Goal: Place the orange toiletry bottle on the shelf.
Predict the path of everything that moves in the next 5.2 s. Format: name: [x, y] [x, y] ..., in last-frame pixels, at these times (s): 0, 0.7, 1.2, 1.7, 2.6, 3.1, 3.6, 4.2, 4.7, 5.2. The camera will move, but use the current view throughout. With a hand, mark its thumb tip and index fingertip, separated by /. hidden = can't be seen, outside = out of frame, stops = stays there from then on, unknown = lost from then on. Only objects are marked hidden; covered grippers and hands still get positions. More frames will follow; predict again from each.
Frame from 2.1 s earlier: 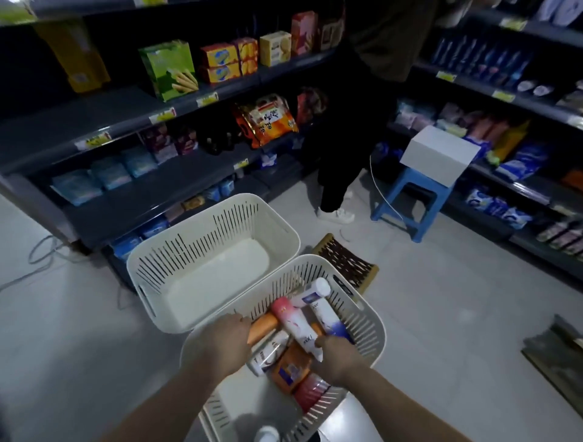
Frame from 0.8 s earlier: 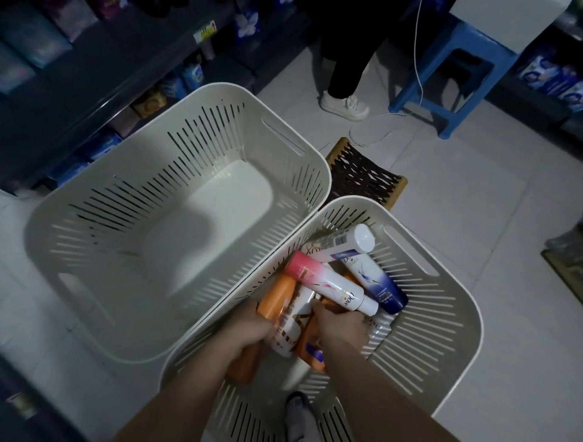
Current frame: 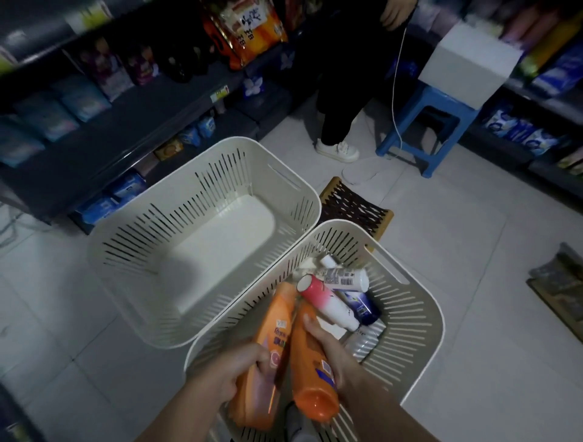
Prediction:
orange shampoo bottle: [267, 357] [237, 421] outside hidden hidden hidden hidden hidden hidden hidden
orange shampoo bottle: [312, 363] [356, 388] outside hidden hidden hidden hidden hidden hidden hidden
left hand: [268, 381]/[279, 377] [238, 374]/[258, 366] outside unknown
right hand: [301, 320]/[288, 334] [323, 331]/[294, 342] outside unknown

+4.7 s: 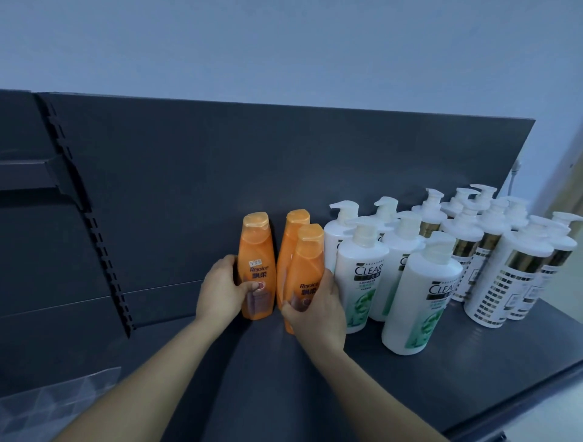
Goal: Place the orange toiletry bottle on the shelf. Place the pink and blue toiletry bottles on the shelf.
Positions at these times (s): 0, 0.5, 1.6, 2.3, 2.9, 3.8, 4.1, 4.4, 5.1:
left hand: [261, 284]/[245, 269] [259, 282]/[246, 264] outside unknown
right hand: [288, 296]/[322, 269] [285, 299]/[329, 260] outside unknown

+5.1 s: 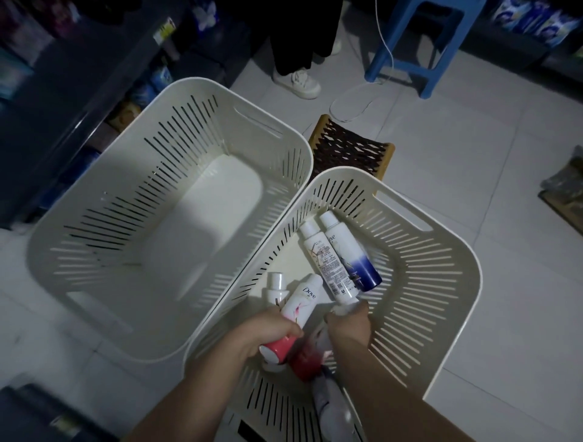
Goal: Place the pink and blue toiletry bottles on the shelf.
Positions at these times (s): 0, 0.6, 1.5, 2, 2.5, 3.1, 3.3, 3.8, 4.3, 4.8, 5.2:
pink and white Dove bottle: [319, 344] [322, 342] outside hidden hidden hidden hidden hidden hidden hidden hidden
left hand: [301, 336]/[297, 323] [291, 298]/[297, 319] unknown
right hand: [329, 319]/[352, 307] [316, 313]/[327, 309] outside unknown

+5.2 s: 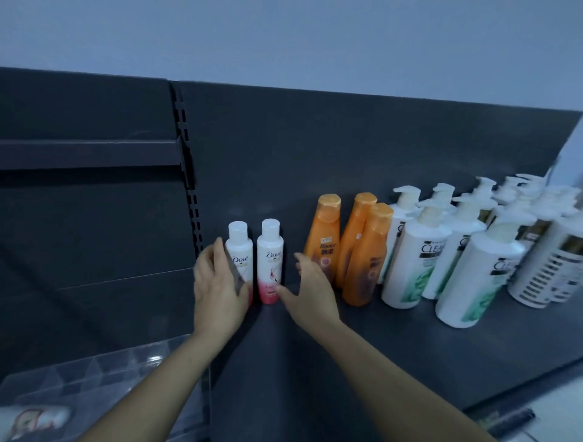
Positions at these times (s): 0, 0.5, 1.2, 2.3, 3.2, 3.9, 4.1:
left hand: [246, 285]/[217, 240] [343, 356]/[337, 296] outside unknown
right hand: [278, 283]/[296, 249] [396, 370]/[405, 329] outside unknown

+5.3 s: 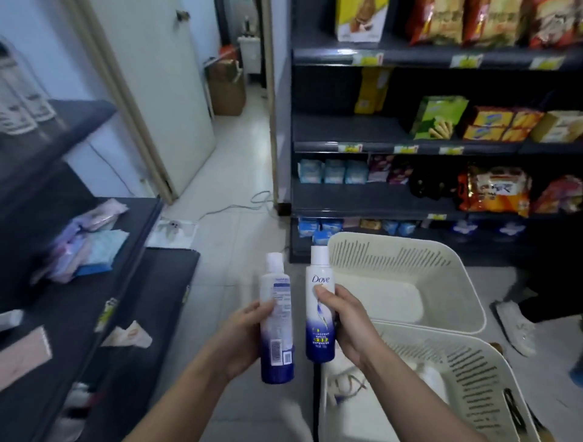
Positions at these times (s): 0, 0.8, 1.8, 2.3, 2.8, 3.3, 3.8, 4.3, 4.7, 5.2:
blue and white Dove bottle: [276, 319] outside outside outside outside outside outside stops
blue and white Dove bottle: [320, 304] outside outside outside outside outside outside stops
left hand: [281, 305]/[290, 312] outside outside outside outside outside outside outside [122, 223]/[115, 182] [252, 260]/[262, 221]
right hand: [313, 292]/[311, 294] outside outside outside outside outside outside [10, 214]/[13, 186] [176, 213]/[187, 189] [303, 280]/[324, 260]

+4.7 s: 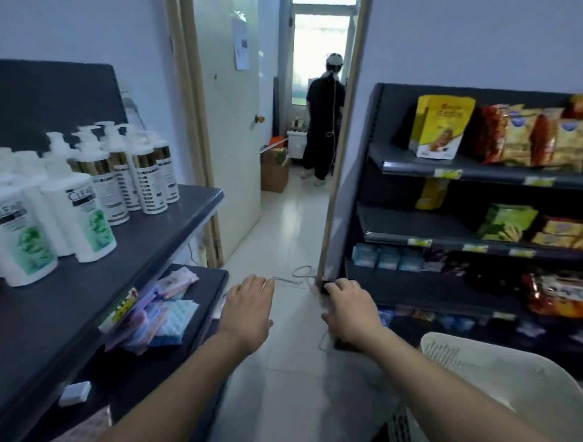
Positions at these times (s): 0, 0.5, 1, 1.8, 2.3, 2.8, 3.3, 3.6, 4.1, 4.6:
white and purple Lux bottle: hidden outside outside outside outside outside outside outside [276, 408] outside
left hand: [275, 316]/[274, 276] [397, 373]/[406, 330] outside outside outside outside outside outside/[439, 430] outside/[213, 441] outside
right hand: [320, 311]/[326, 287] [458, 406]/[474, 383] outside outside outside outside outside outside/[499, 438] outside/[283, 420] outside

